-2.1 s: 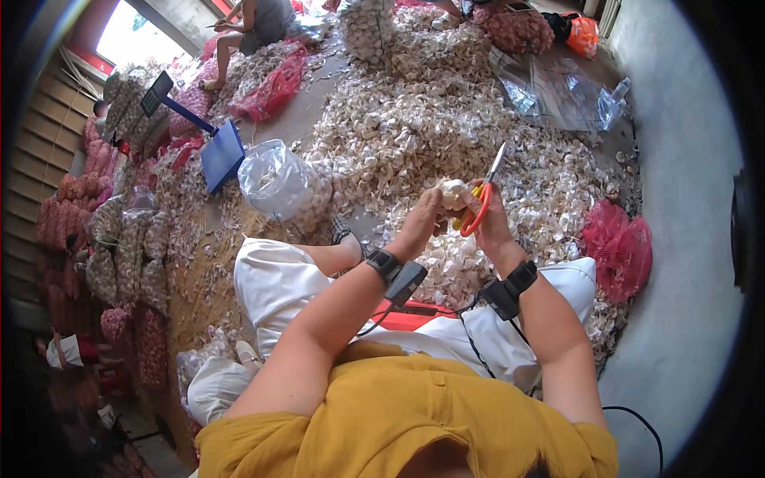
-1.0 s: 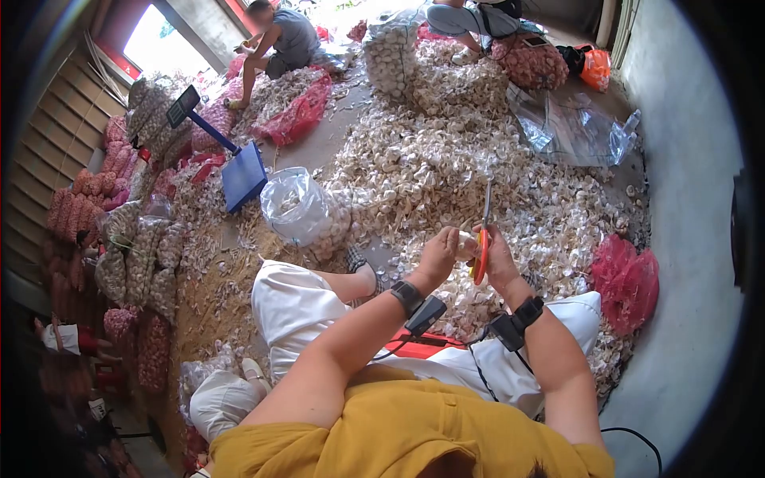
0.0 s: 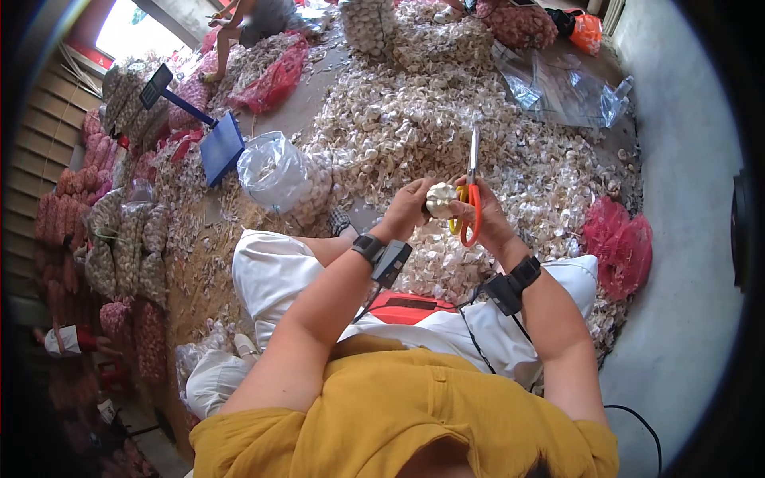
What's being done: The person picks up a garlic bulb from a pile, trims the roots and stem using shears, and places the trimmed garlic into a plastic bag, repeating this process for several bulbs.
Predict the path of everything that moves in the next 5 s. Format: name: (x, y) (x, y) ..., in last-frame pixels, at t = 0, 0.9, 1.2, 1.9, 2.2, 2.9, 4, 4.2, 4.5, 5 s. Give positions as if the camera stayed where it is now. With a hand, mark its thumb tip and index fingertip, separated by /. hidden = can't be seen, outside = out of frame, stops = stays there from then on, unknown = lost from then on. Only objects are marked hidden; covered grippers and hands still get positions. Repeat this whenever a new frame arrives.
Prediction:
shears with orange and yellow handles: (471, 191) (473, 189) (482, 184) (479, 184) (492, 178) (496, 174) (483, 186) (481, 184) (485, 179) (470, 192)
garlic bulb: (441, 200) (446, 201) (449, 191) (456, 197) (464, 181) (478, 176) (460, 180) (458, 184) (456, 191) (444, 204)
left hand: (433, 183)/(441, 189) (437, 187)/(443, 199) (444, 186)/(450, 187) (446, 177)/(451, 186) (443, 191)/(448, 197) (447, 184)/(447, 186) (447, 171)/(456, 181) (452, 176)/(456, 181) (444, 178)/(454, 179) (439, 182)/(440, 191)
right hand: (453, 203)/(458, 183) (456, 198)/(461, 182) (466, 189)/(470, 176) (463, 189)/(467, 177) (476, 179)/(481, 170) (495, 172)/(484, 165) (476, 180)/(468, 175) (475, 187)/(463, 178) (466, 197)/(473, 169) (453, 212)/(461, 180)

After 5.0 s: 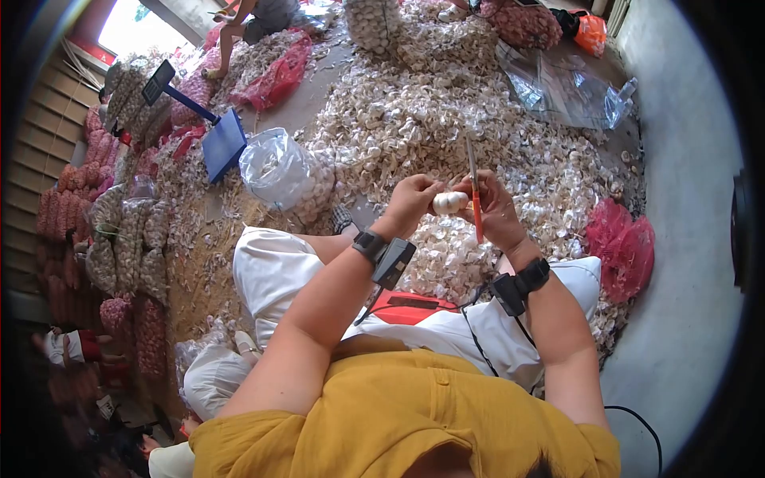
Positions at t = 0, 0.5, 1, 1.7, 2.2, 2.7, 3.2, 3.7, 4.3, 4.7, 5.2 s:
shears with orange and yellow handles: (475, 191) (475, 189) (468, 188) (480, 184) (483, 184) (479, 183) (478, 183) (490, 178) (485, 179) (480, 184) (489, 178)
garlic bulb: (448, 203) (445, 192) (450, 195) (457, 191) (460, 186) (451, 189) (453, 191) (458, 184) (455, 188) (462, 194) (467, 192)
left hand: (443, 181)/(444, 190) (445, 181)/(446, 173) (442, 183)/(441, 182) (460, 194)/(459, 181) (442, 178)/(450, 178) (446, 186)/(449, 173) (448, 187)/(457, 181) (455, 200)/(450, 167) (446, 192)/(446, 178) (453, 200)/(453, 196) (452, 199)/(456, 184)
right hand: (457, 212)/(465, 179) (454, 212)/(467, 173) (452, 208)/(465, 172) (460, 200)/(474, 171) (460, 200)/(476, 171) (459, 199)/(472, 171) (461, 203)/(473, 170) (468, 196)/(479, 168) (464, 195)/(477, 173) (465, 199)/(477, 176) (470, 191)/(483, 174)

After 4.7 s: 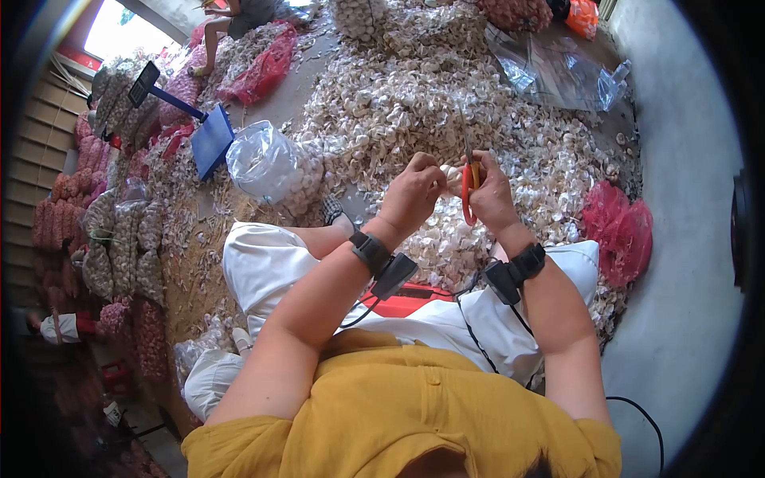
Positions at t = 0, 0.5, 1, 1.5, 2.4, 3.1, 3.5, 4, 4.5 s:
shears with orange and yellow handles: (469, 168) (478, 162) (477, 159) (470, 163) (487, 153) (483, 153) (470, 163) (466, 167) (491, 147)
garlic bulb: (451, 179) (455, 176) (447, 175) (448, 179) (460, 164) (457, 170) (448, 181) (446, 184) (462, 161)
left hand: (441, 186)/(441, 182) (440, 184)/(444, 169) (437, 177)/(435, 172) (440, 184)/(438, 184) (437, 194)/(436, 190) (437, 158)/(444, 172) (440, 173)/(436, 189) (435, 183)/(430, 194) (434, 230)/(439, 219)
right hand: (454, 184)/(465, 160) (459, 175)/(472, 157) (456, 180)/(466, 148) (450, 193)/(459, 154) (468, 171)/(477, 144) (468, 180)/(468, 142) (458, 193)/(458, 151) (454, 197)/(454, 153) (479, 168)/(474, 135)

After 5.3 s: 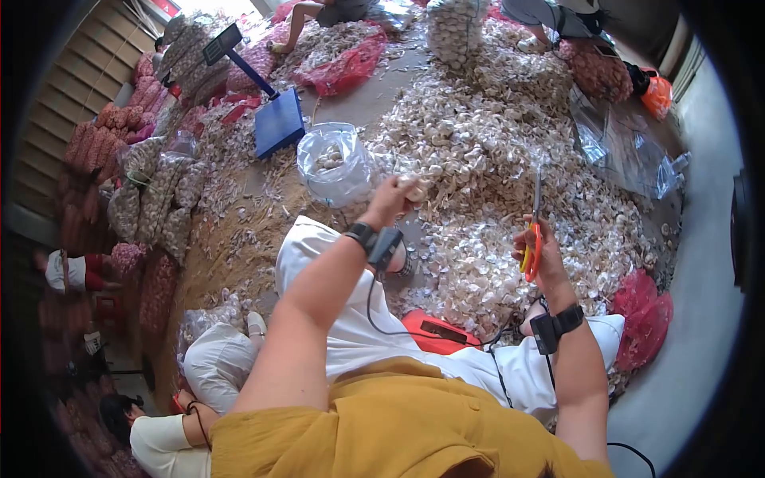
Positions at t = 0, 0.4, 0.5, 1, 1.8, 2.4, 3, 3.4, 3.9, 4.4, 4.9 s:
shears with orange and yellow handles: (533, 228) (521, 228) (520, 228) (539, 212) (552, 204) (551, 206) (525, 215) (536, 236) (556, 243) (548, 256) (527, 258)
garlic bulb: (411, 188) (333, 154) hidden hidden hidden hidden hidden hidden hidden hidden hidden
garlic bulb: hidden hidden hidden hidden hidden hidden (456, 180) (478, 214) (514, 244) (496, 220) (504, 230)
left hand: (418, 181)/(415, 182) (342, 156)/(327, 156) (352, 158)/(338, 168) (442, 184)/(437, 185) (443, 201)/(439, 201) (454, 194)/(437, 189) (449, 178)/(448, 169) (483, 212)/(481, 193) (523, 254)/(519, 228) (494, 212)/(505, 218) (510, 235)/(507, 211)
right hand: (525, 231)/(526, 218) (514, 229)/(513, 223) (515, 229)/(513, 224) (536, 210)/(531, 208) (563, 195)/(544, 205) (558, 200)/(544, 207) (517, 215)/(515, 211) (509, 247)/(529, 222) (537, 256)/(546, 237) (533, 263)/(550, 239) (514, 270)/(529, 247)

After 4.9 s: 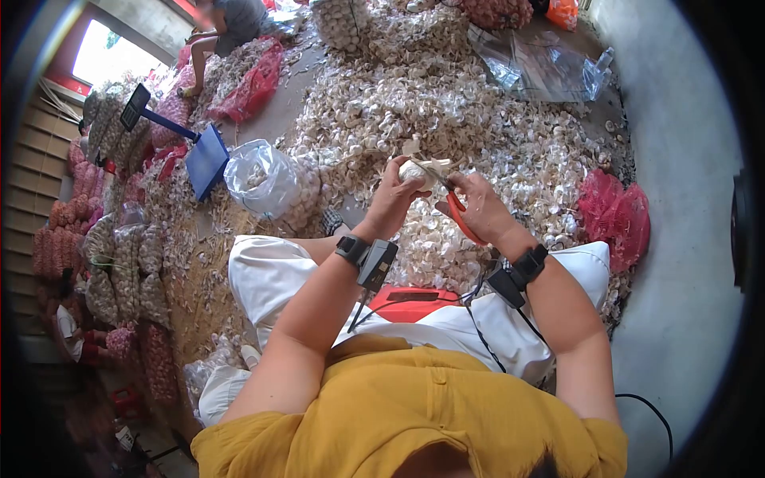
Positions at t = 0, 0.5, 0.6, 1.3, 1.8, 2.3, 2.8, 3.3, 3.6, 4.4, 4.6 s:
shears with orange and yellow handles: (449, 192) (447, 193) (446, 194) (459, 176) (462, 174) (454, 168) (469, 168) (473, 167) (477, 166) (470, 168) (465, 172)
garlic bulb: (416, 174) (414, 176) (415, 178) (415, 176) (435, 171) (429, 171) (446, 175) (447, 178) (451, 172) (448, 177) (440, 181)
left hand: (421, 177)/(414, 157) (419, 176)/(413, 160) (419, 177)/(415, 160) (416, 173)/(416, 157) (435, 159)/(440, 155) (407, 156)/(415, 156) (438, 179)/(440, 168) (439, 176)/(438, 167) (441, 191)/(438, 185) (439, 166)/(445, 161) (426, 166)/(431, 165)
right hand: (440, 209)/(449, 181) (438, 207)/(446, 182) (439, 207)/(447, 182) (447, 182)/(450, 178) (439, 185)/(450, 164) (443, 170)/(441, 162) (452, 176)/(456, 164) (455, 175)/(458, 163) (463, 169)/(464, 161) (453, 178)/(457, 164) (451, 180)/(455, 163)

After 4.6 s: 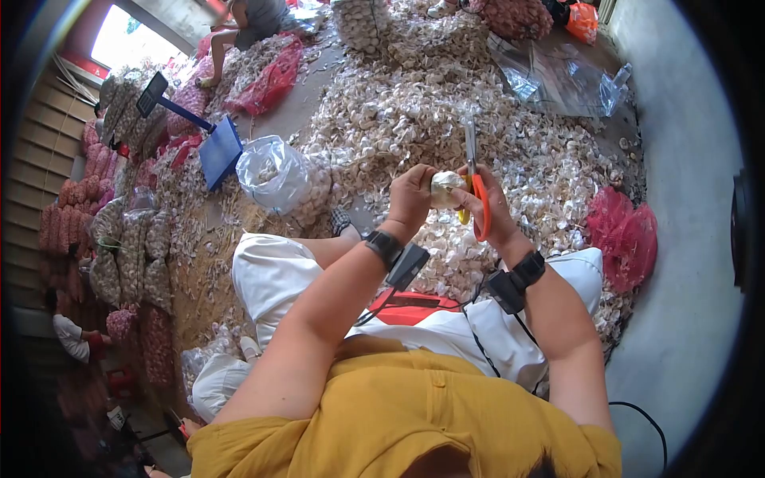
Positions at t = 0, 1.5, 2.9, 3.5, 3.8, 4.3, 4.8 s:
shears with orange and yellow handles: (472, 182) (487, 169) (480, 175) (470, 192) (493, 169) (463, 191) (470, 182)
garlic bulb: (447, 189) (452, 183) (443, 185) (436, 204) stops
left hand: (434, 173)/(439, 172) (438, 179)/(446, 176) (441, 182)/(445, 170) (433, 204)/(443, 192) (431, 202)/(438, 185) (441, 194)/(444, 188) (434, 191)/(440, 183)
right hand: (458, 188)/(463, 172) (466, 177)/(474, 162) (466, 182)/(476, 161) (460, 196)/(463, 173) (480, 181)/(488, 163) (456, 195)/(460, 173) (455, 196)/(464, 169)

